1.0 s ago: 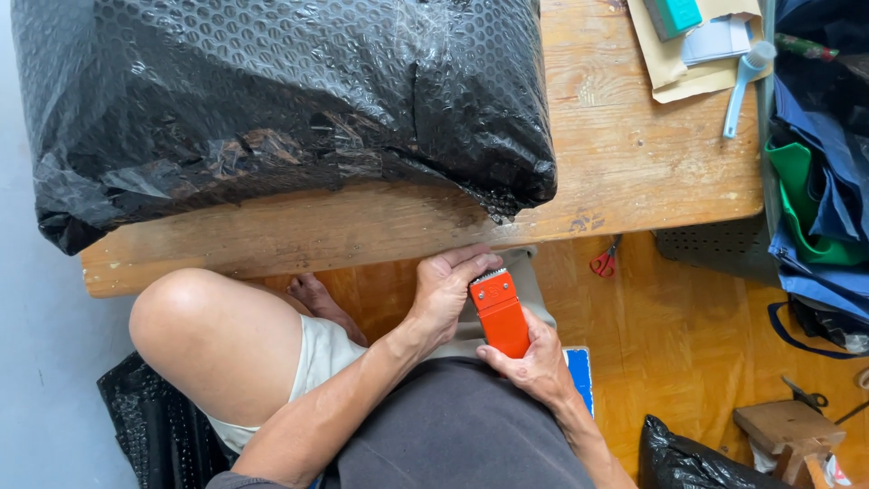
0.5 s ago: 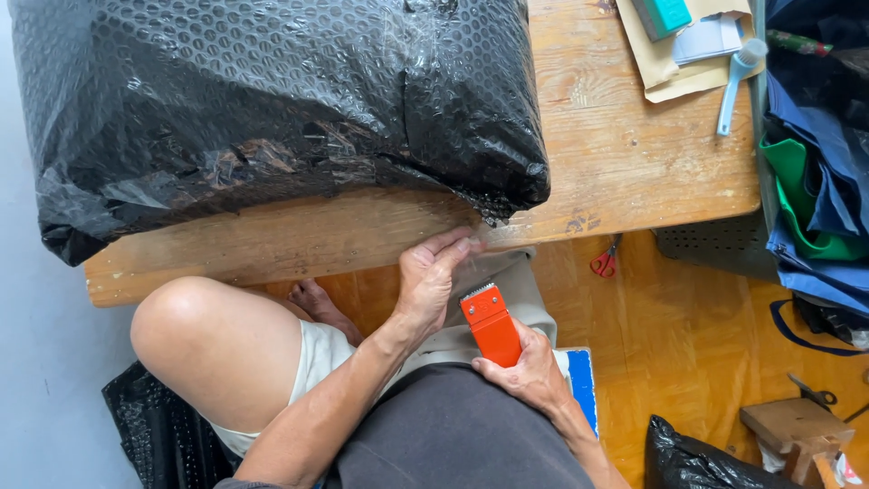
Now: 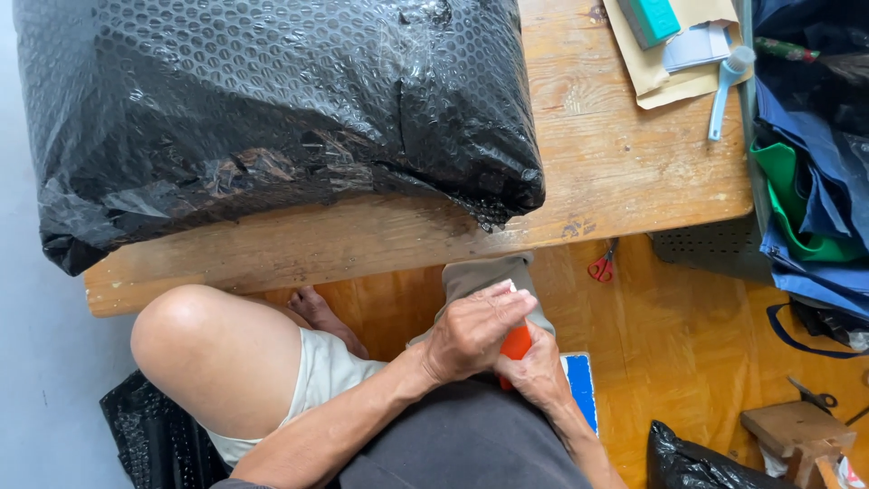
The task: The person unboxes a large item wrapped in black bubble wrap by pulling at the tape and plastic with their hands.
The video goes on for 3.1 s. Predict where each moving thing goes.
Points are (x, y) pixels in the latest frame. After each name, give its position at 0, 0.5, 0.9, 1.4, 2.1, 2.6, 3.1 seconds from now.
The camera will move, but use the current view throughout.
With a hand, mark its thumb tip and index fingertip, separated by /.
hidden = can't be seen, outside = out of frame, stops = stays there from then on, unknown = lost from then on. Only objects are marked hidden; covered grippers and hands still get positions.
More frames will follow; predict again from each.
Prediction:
orange tape dispenser: (515, 342) (629, 252) (652, 195) (657, 206) stops
piece of clear tape: (509, 288) (508, 281) (507, 275) (506, 267) (581, 295) (537, 295) (513, 245)
left hand: (515, 315)/(536, 301) (545, 328)/(539, 263) (435, 271)/(466, 203) (510, 375)/(498, 245) (476, 223)/(489, 213) (494, 208)/(485, 215) (505, 175)/(512, 149)
right hand: (493, 348)/(499, 336) (584, 267)/(626, 266) (604, 208)/(668, 182) (521, 287)/(517, 289) (588, 306)/(602, 301) (542, 303)/(553, 299) (512, 239)/(527, 242)

